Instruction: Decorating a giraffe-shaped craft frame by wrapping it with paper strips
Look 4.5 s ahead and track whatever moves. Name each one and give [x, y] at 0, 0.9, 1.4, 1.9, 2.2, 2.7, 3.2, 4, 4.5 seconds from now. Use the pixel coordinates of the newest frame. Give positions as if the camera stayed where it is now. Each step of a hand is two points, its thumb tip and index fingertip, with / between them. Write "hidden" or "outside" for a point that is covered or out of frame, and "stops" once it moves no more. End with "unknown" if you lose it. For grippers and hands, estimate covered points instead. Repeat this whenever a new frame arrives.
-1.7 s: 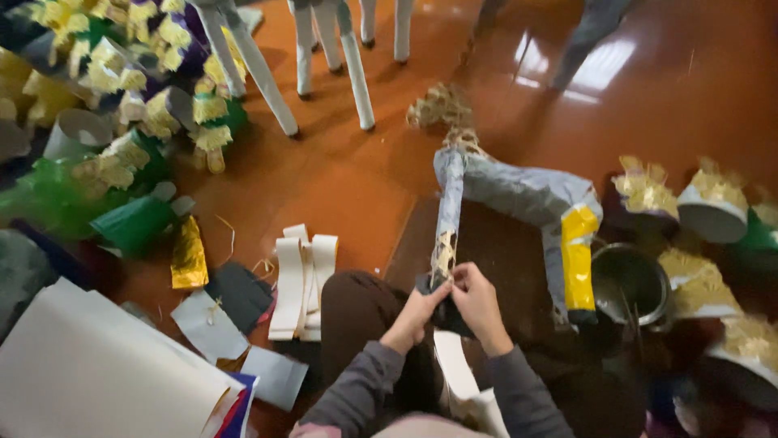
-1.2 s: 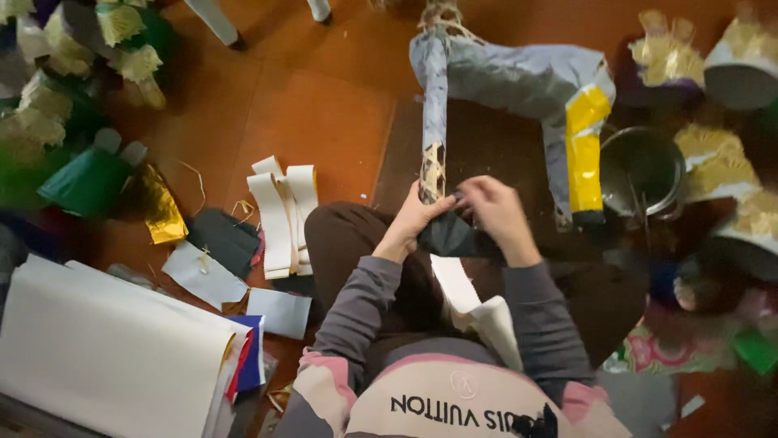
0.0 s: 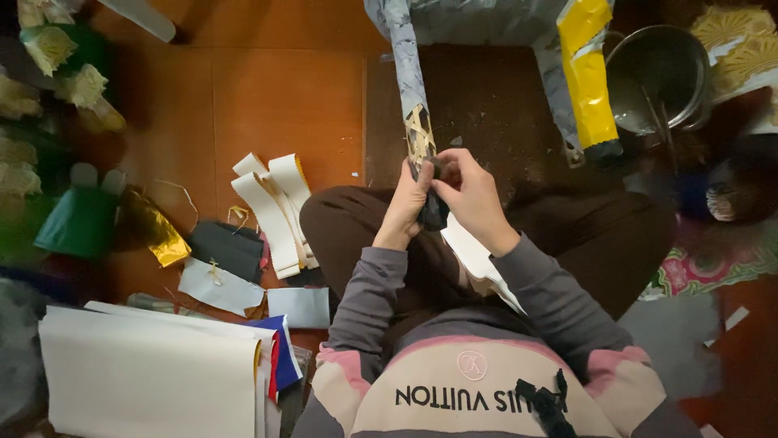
grey paper-covered giraffe frame: [474, 17] [466, 29] [467, 32] [458, 34] outside outside outside stops
black paper piece: [432, 204] [428, 195] [428, 195] [428, 194] [430, 195] [422, 199] [416, 196] [424, 200] [421, 164]
yellow paper strip with white back: hidden hidden hidden [467, 239] [466, 237] [592, 195] [684, 214] [546, 183] [527, 193]
left hand: [431, 157]/[420, 148] [442, 170]/[425, 157] [440, 169]/[427, 162] [442, 168]/[428, 160] [442, 165]/[428, 155] [430, 168]/[416, 165] [425, 165]/[414, 166] [419, 145]/[410, 146] [362, 206]/[388, 209]
right hand: [433, 183]/[437, 160] [453, 212]/[446, 211] [421, 231]/[441, 225] [469, 231]/[473, 221] [469, 237]/[475, 208] [609, 153]/[607, 139] [614, 81]/[622, 75] [441, 186]/[425, 171] [416, 205]/[397, 190]

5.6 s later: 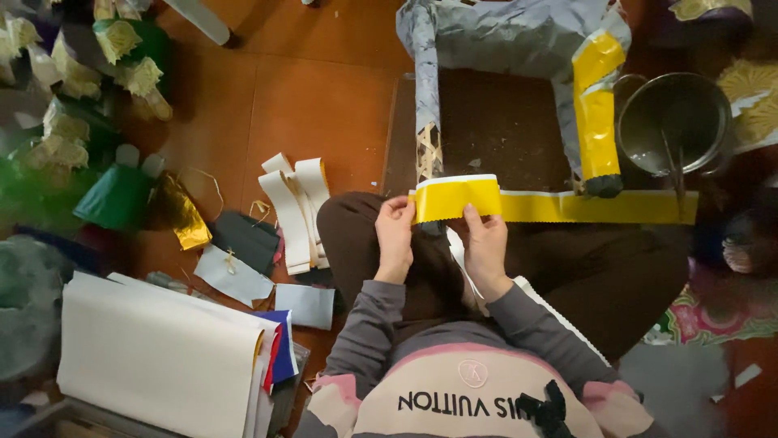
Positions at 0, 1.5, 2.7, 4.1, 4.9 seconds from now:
grey paper-covered giraffe frame: [504, 36] [505, 35] [503, 41] [506, 55] [499, 48]
yellow paper strip with white back: [535, 206] [524, 202] [509, 159] [437, 188] [423, 114]
left hand: [410, 200]/[408, 200] [439, 196]/[428, 184] [456, 189]/[435, 183] [435, 201]/[409, 167] [470, 171]/[472, 106]
right hand: [464, 207]/[471, 199] [418, 192]/[428, 195] [451, 181]/[453, 191] [438, 195]/[423, 169] unknown

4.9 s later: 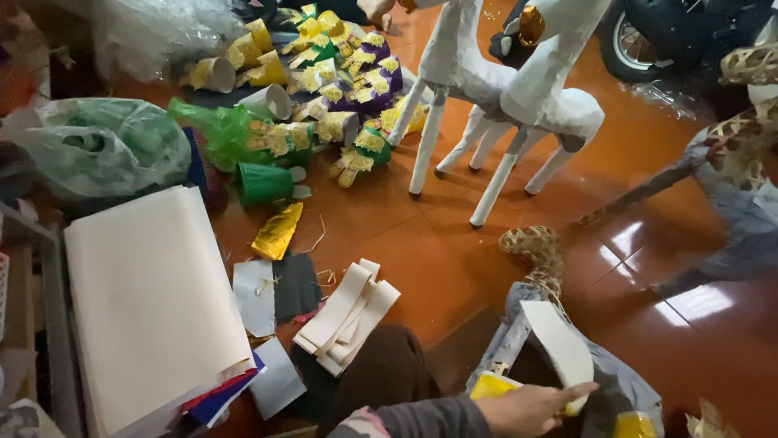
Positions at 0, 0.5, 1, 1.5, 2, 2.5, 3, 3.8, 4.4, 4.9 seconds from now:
grey paper-covered giraffe frame: [596, 363] [571, 353] [582, 355] [594, 357] [603, 370] [600, 363] [608, 363] stops
yellow paper strip with white back: [553, 353] [514, 398] [494, 399] [493, 399] [553, 318] [516, 391] [516, 387] [502, 408] [507, 387] [491, 412]
left hand: [559, 417]/[590, 380] [507, 410]/[504, 389] [507, 409]/[491, 369] [519, 411]/[494, 360] [570, 357]/[585, 319] [527, 395]/[503, 368] [520, 401]/[509, 372] [571, 354]/[583, 312] [525, 379]/[509, 358] [534, 405]/[529, 359]

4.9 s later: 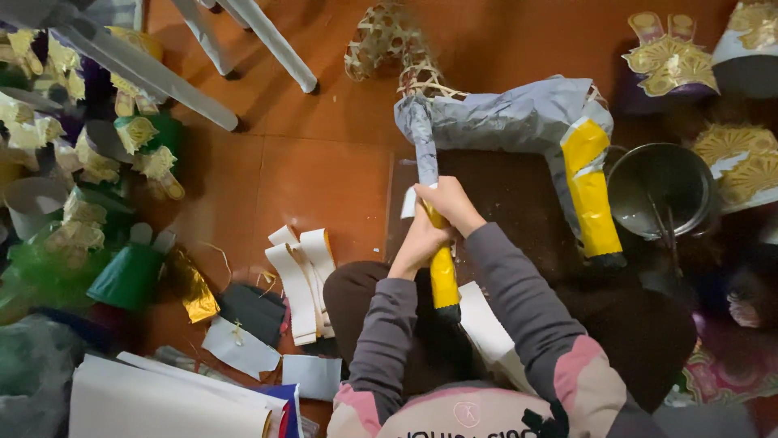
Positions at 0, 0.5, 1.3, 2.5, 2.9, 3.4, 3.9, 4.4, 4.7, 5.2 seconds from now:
yellow paper strip with white back: [441, 265] [438, 255] [431, 246] [441, 245] stops
thin glue stick: [666, 229] [666, 229] [675, 219] [437, 216] [439, 200] [437, 197] [672, 216] [659, 230] stops
left hand: [460, 235]/[432, 192] [413, 193]/[380, 166] [430, 191]/[415, 166] [394, 181]/[405, 168] [403, 189]/[404, 174] [406, 187]/[407, 172] [405, 178]/[416, 164] [383, 181]/[405, 161] [434, 205]/[411, 185] [441, 210]/[412, 186]
right hand: [413, 189]/[424, 190] [419, 171]/[429, 168] [674, 245]/[675, 242] [468, 245]/[458, 235] [470, 228]/[461, 218] [474, 233]/[463, 217] [699, 255]/[693, 235] [425, 182]/[441, 186] [432, 175]/[441, 183] [432, 176]/[438, 176]

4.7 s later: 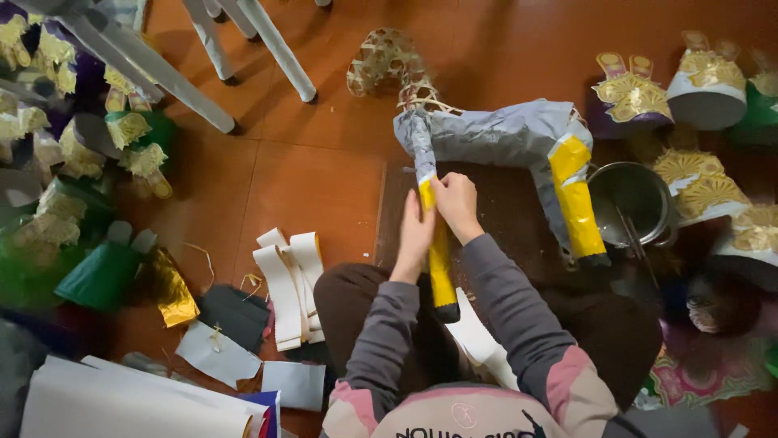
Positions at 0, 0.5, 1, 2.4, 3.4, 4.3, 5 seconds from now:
thin glue stick: [636, 241] [636, 241] [636, 241] [626, 219] hidden [629, 211] [635, 226]
left hand: [433, 206]/[411, 188] [441, 210]/[412, 189] [414, 180]/[414, 165] [401, 170]/[399, 168] [421, 157]/[426, 159] [428, 164]/[432, 165] [431, 173]/[399, 156]
right hand: [431, 179]/[438, 188] [430, 181]/[434, 182] [433, 177]/[426, 186] [625, 237]/[629, 228] [599, 253]/[597, 234] [639, 261]/[640, 239] [548, 269]/[540, 253]

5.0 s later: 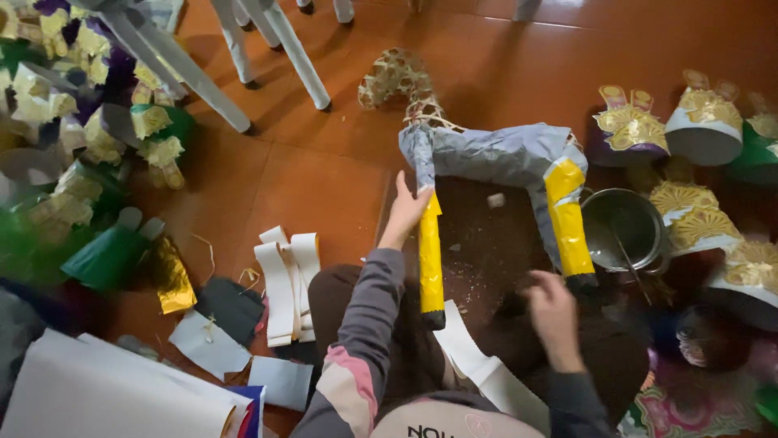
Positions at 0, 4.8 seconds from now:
grey paper-covered giraffe frame: [490, 156] [380, 143]
left hand: [430, 189]/[401, 171] [428, 269]/[434, 248]

